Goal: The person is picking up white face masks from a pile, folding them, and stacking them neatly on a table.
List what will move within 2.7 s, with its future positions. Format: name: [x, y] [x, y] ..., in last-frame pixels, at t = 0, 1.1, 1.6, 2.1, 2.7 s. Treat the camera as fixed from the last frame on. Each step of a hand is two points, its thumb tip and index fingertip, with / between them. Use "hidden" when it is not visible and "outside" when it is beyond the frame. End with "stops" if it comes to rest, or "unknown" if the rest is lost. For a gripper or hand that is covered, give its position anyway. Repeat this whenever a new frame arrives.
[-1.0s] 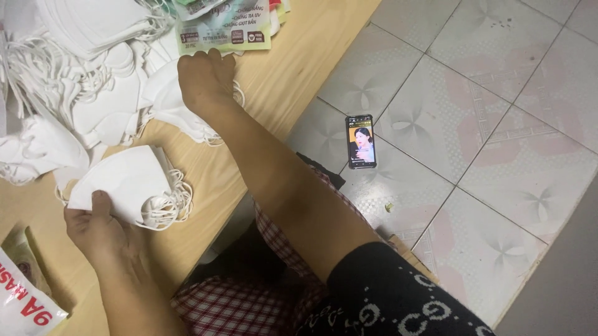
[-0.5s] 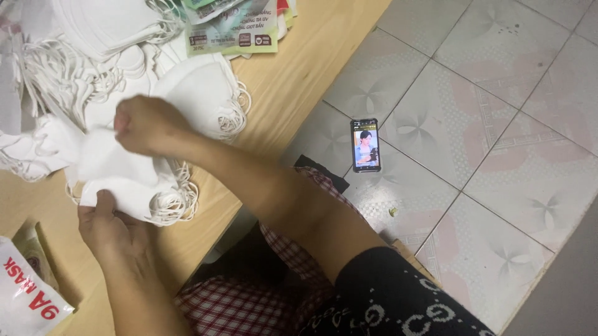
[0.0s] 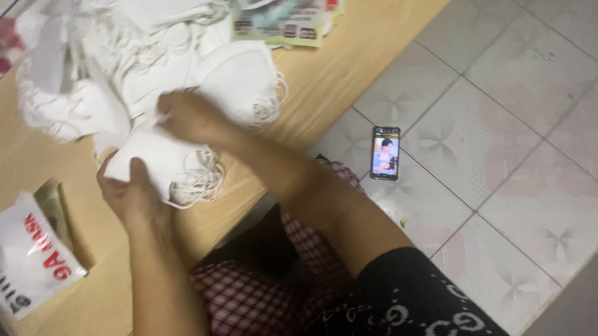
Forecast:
stack of white face masks: [163, 170] [165, 168] [177, 162] [174, 162] [165, 167]
white face mask: [238, 80] [162, 154] [173, 155] [171, 154] hidden
white face mask: hidden [230, 82] [226, 83] [226, 85] [152, 140]
left hand: [140, 161]/[115, 154] [99, 137]/[120, 139] [152, 155]/[154, 153] [140, 156]/[121, 150] [114, 152]/[121, 137]
right hand: [157, 125]/[161, 115] [155, 135]/[155, 119] [222, 76]/[235, 49] [228, 64]/[223, 51] [153, 99]/[157, 96]

